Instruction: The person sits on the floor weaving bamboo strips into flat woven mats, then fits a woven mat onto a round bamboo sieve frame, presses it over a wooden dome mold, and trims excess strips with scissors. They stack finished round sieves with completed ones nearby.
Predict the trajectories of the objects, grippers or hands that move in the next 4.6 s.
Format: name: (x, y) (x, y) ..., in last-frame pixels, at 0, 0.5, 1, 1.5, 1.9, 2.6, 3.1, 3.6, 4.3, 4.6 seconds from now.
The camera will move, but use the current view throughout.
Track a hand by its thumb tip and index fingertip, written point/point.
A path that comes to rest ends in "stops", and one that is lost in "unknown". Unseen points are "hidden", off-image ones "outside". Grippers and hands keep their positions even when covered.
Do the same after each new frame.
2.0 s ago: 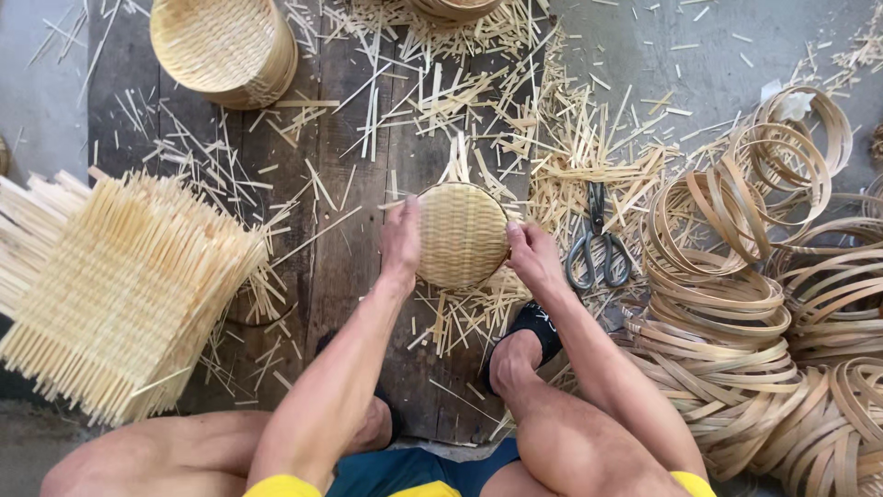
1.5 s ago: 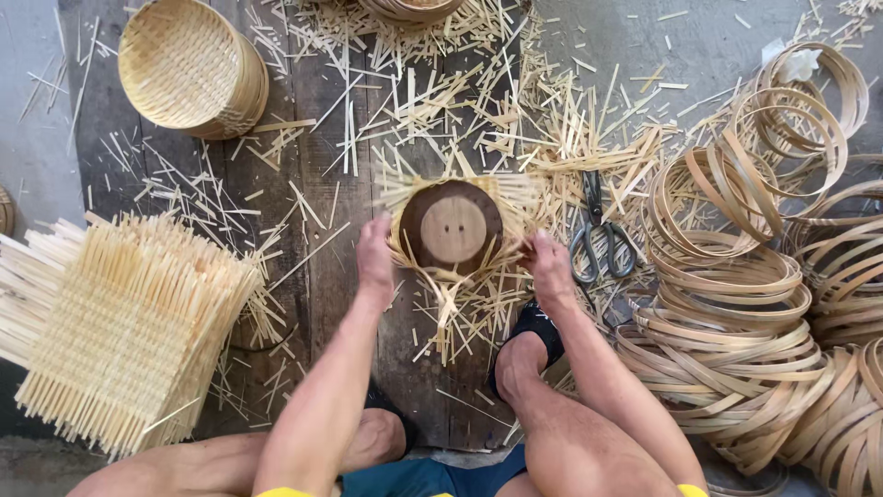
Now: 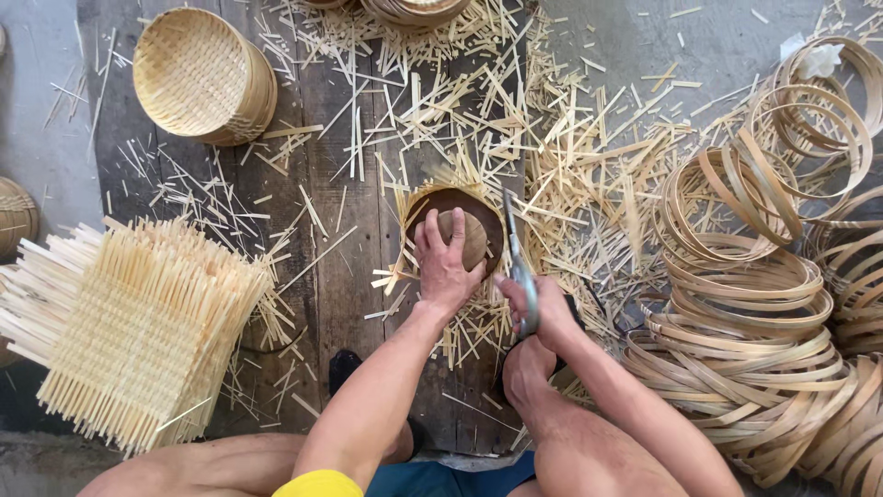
large metal scissors: (519, 269) (541, 247) (538, 237) (542, 242) (533, 230) (541, 234) (547, 238) (533, 228) (547, 239) (536, 230)
round wooden mold with knob: (455, 237) (469, 242) (466, 246) stops
left hand: (483, 268)/(460, 209) (494, 277)/(481, 214) (476, 286)/(488, 225) (461, 293)/(493, 236) (478, 287)/(474, 220) (479, 274)/(455, 214) (486, 267)/(443, 211) (464, 286)/(470, 219) (485, 279)/(441, 210) (488, 271)/(450, 210)
right hand: (497, 276)/(505, 294) (555, 269)/(585, 261) (561, 236)/(575, 234) (556, 232)/(575, 238) (550, 245)/(579, 232) (561, 240)/(582, 239) (556, 241)/(584, 230) (550, 249)/(574, 224) (559, 237)/(576, 234) (542, 244)/(564, 226)

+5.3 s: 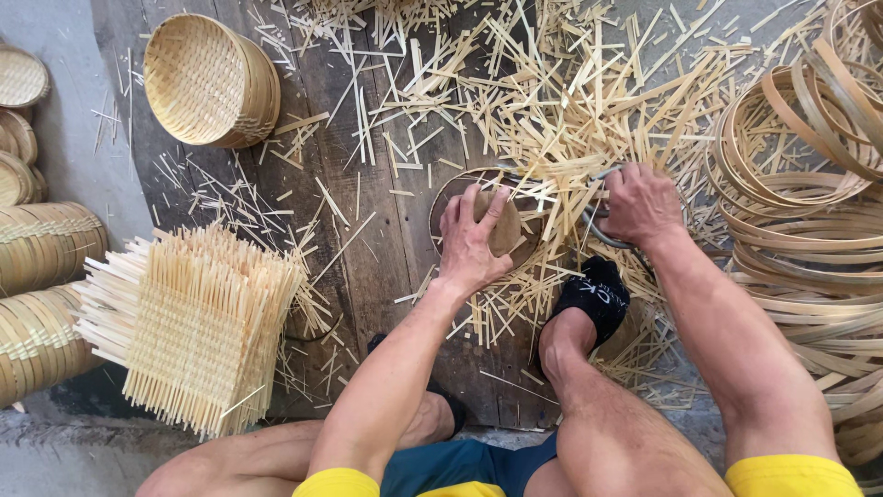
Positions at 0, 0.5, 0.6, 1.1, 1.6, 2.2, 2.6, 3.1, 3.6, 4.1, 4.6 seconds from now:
large metal scissors: (588, 196) (572, 191) (566, 189) (682, 177) (696, 130) (679, 156) (637, 154) stops
round woven bamboo sieve with hoop rim: (486, 221) (483, 224) (483, 223) (482, 220) (482, 222) (482, 222) (478, 226) (507, 239) (502, 230) stops
round wooden mold with knob: (486, 221) (485, 225) (484, 225) (481, 218) (477, 223) (477, 223) (473, 227) (505, 239) (501, 232) (501, 227) (504, 223)
pile of bamboo offcuts: (568, 124) (568, 124) (568, 124) (615, 117) (684, 38) hidden hidden hidden hidden hidden hidden
left hand: (504, 258)/(508, 188) (485, 271)/(521, 208) (486, 270)/(522, 209) (516, 237)/(457, 188) (489, 243)/(415, 216) (679, 262)/(652, 220) (473, 169)/(465, 165) (529, 184)/(519, 178) (452, 170)/(444, 167) (461, 212)/(449, 206) (485, 251)/(488, 248)
right hand: (598, 206)/(623, 180) (604, 206)/(617, 180) (587, 207)/(605, 174) (676, 198)/(722, 220) (676, 151)/(735, 154) (654, 184)/(673, 193) (593, 197)/(608, 184) (552, 215)/(557, 218) (551, 231)/(558, 236) (556, 229)/(557, 233) (542, 251)/(540, 259)

